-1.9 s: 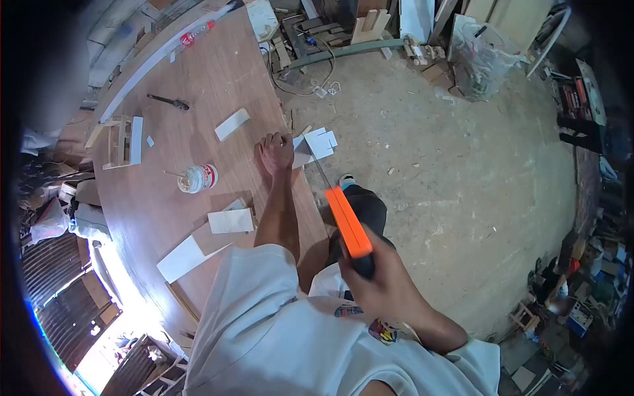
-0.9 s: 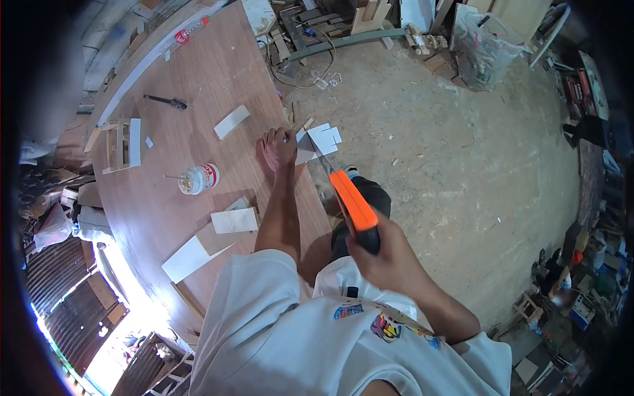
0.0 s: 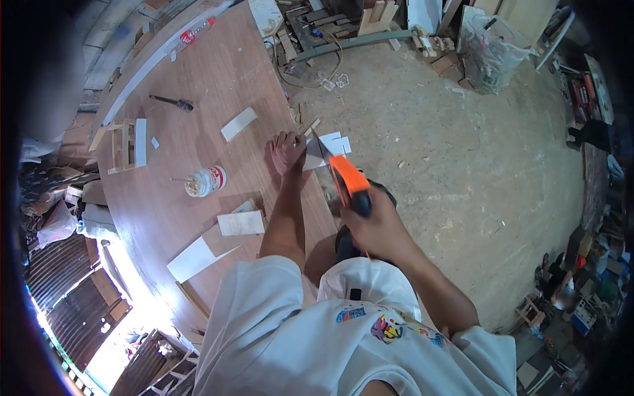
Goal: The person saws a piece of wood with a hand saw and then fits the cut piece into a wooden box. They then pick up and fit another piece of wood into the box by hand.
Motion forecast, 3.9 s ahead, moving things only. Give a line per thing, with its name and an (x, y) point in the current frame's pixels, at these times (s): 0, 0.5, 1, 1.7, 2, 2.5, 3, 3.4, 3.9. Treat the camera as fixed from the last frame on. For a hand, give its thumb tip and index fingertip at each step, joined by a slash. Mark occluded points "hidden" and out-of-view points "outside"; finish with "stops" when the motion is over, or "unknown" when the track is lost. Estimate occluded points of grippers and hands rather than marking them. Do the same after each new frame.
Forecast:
hand saw with orange and black handle: (338, 163) (337, 163) (325, 144) (330, 145) (319, 156) (315, 137) (293, 109) (294, 78) (264, 94)
notched pale wooden board: (317, 152) (318, 151) (315, 152) (316, 156) (316, 144) (301, 137) stops
left hand: (296, 137)/(294, 139) (297, 137)/(294, 140) (297, 137)/(295, 138) (300, 138)/(298, 140) (293, 135)/(290, 137) (280, 120)/(276, 126) (281, 119)/(278, 124) (278, 120)/(276, 125) (288, 128)/(284, 119)
right hand: (345, 200)/(345, 196) (345, 206)/(341, 194) (329, 173)/(332, 172) (327, 175)/(330, 172) (324, 199)/(326, 192) (321, 177)/(326, 167) (257, 75)/(266, 76) (279, 89)/(283, 87) (239, 68)/(246, 67)

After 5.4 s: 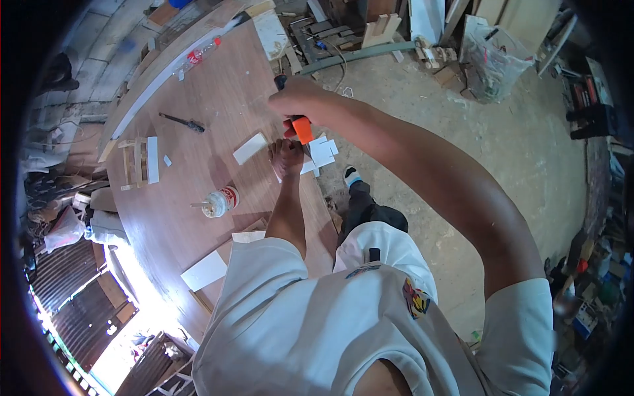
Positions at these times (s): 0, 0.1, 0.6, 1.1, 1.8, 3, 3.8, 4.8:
hand saw with orange and black handle: (303, 131) (303, 139) (315, 158) (299, 143) (303, 144) (303, 140) (307, 156) (308, 153)
right hand: (275, 107)/(279, 107) (280, 114)/(282, 115) (299, 137)/(302, 146) (296, 159)/(297, 155) (305, 169)/(308, 161) (297, 156)/(296, 149) (312, 197)/(314, 182) (313, 187)/(315, 180)

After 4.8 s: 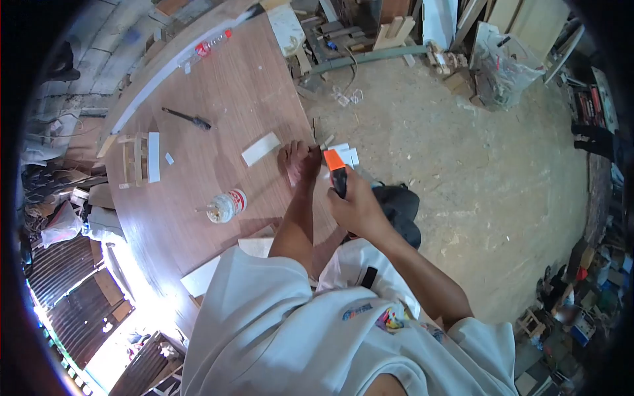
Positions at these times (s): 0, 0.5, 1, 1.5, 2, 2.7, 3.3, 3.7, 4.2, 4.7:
hand saw with orange and black handle: (332, 157) (328, 148) (327, 148) (326, 147) (323, 142) (329, 143) (332, 152) (329, 144) (347, 180) (328, 140)
right hand: (336, 195)/(338, 187) (326, 171)/(328, 169) (325, 170)/(328, 163) (327, 171)/(328, 163) (321, 165)/(323, 159) (324, 163)/(329, 160) (336, 179)/(337, 171) (327, 168)/(330, 165) (351, 224)/(354, 214) (326, 165)/(329, 161)

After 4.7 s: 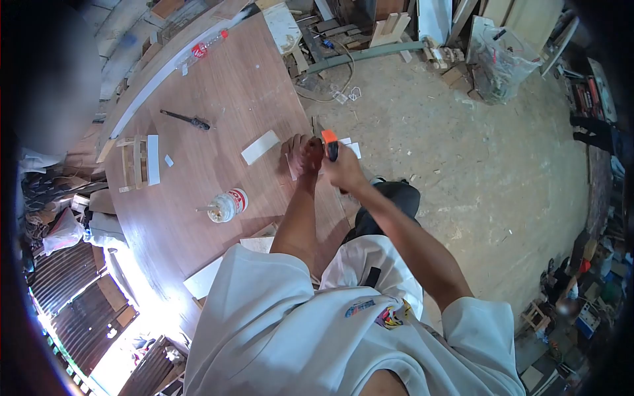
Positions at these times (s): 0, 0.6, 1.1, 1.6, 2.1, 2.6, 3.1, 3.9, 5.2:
hand saw with orange and black handle: (328, 136) (346, 166) (328, 141) (339, 140) (340, 151) (334, 157) (341, 156) (340, 156) (372, 177)
right hand: (326, 161)/(329, 156) (350, 208)/(351, 201) (326, 167)/(328, 160) (337, 161)/(339, 162) (322, 129)/(324, 130) (321, 136)/(323, 141) (323, 148)/(322, 149) (327, 134)/(329, 136) (350, 211)/(354, 208)

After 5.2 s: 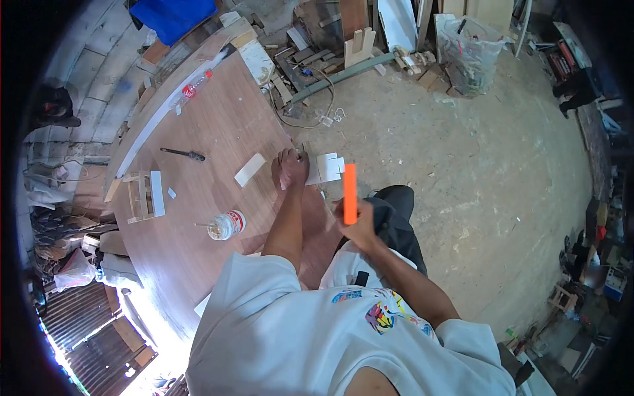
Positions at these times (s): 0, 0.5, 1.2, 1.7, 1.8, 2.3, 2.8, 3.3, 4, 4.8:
hand saw with orange and black handle: (350, 176) (444, 163) (389, 153) (402, 99) (410, 95) (433, 94) (433, 95) (435, 95) (435, 108) (446, 120)
notched pale wooden board: (316, 170) (309, 168) (301, 156) (320, 153) (330, 152) (356, 148) (353, 145) (355, 138) (340, 113) (370, 103)
left hand: (301, 155)/(297, 157) (301, 163)/(290, 158) (275, 172)/(305, 137) (330, 191)/(316, 123) (353, 190)/(323, 120) (385, 189)/(341, 112) (384, 188)/(341, 105) (383, 185)/(338, 98) (380, 147)/(337, 97) (398, 141)/(343, 108)
right hand: (335, 211)/(338, 207) (436, 187)/(440, 193) (388, 181)/(396, 188) (399, 150)/(390, 132) (407, 143)/(397, 124) (430, 144)/(421, 121) (428, 147)/(422, 120) (428, 145)/(422, 118) (428, 152)/(421, 129) (436, 161)/(430, 142)

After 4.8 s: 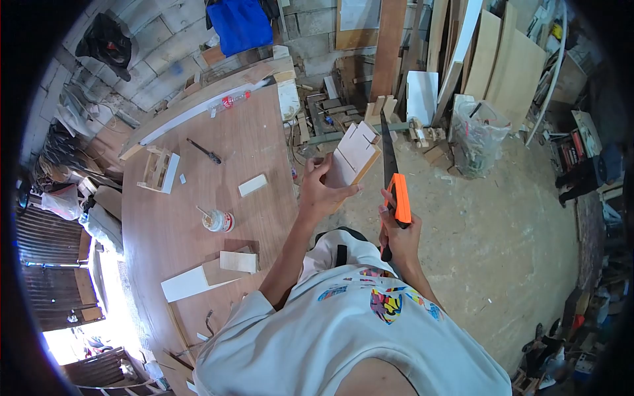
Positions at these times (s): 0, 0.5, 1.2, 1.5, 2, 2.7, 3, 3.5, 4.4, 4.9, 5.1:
hand saw with orange and black handle: (397, 180) (398, 179) (403, 188) (397, 189) (390, 184) (409, 213) (402, 225) (355, 223) (308, 213) (303, 216) (304, 203)
notched pale wooden board: (349, 158) (350, 164) (294, 182) (291, 193) (291, 198) (303, 235) (302, 231) (300, 229) (304, 220) (304, 211) (304, 211)
left hand: (360, 189)/(330, 157) (346, 188)/(332, 154) (287, 189)/(281, 176) (284, 202)/(286, 190) (286, 204)/(283, 189) (308, 252)/(291, 230) (302, 246)/(294, 222) (297, 225)/(292, 217) (297, 204)/(294, 204) (293, 198)/(290, 199) (294, 198)/(292, 198)
right hand: (381, 208)/(382, 195) (382, 206)/(381, 196) (389, 209)/(386, 204) (387, 209)/(383, 206) (387, 205)/(382, 205) (409, 228)/(407, 231) (402, 236)/(404, 236) (360, 255)/(365, 249) (308, 249)/(314, 241) (298, 254)/(305, 244) (301, 234)/(307, 226)

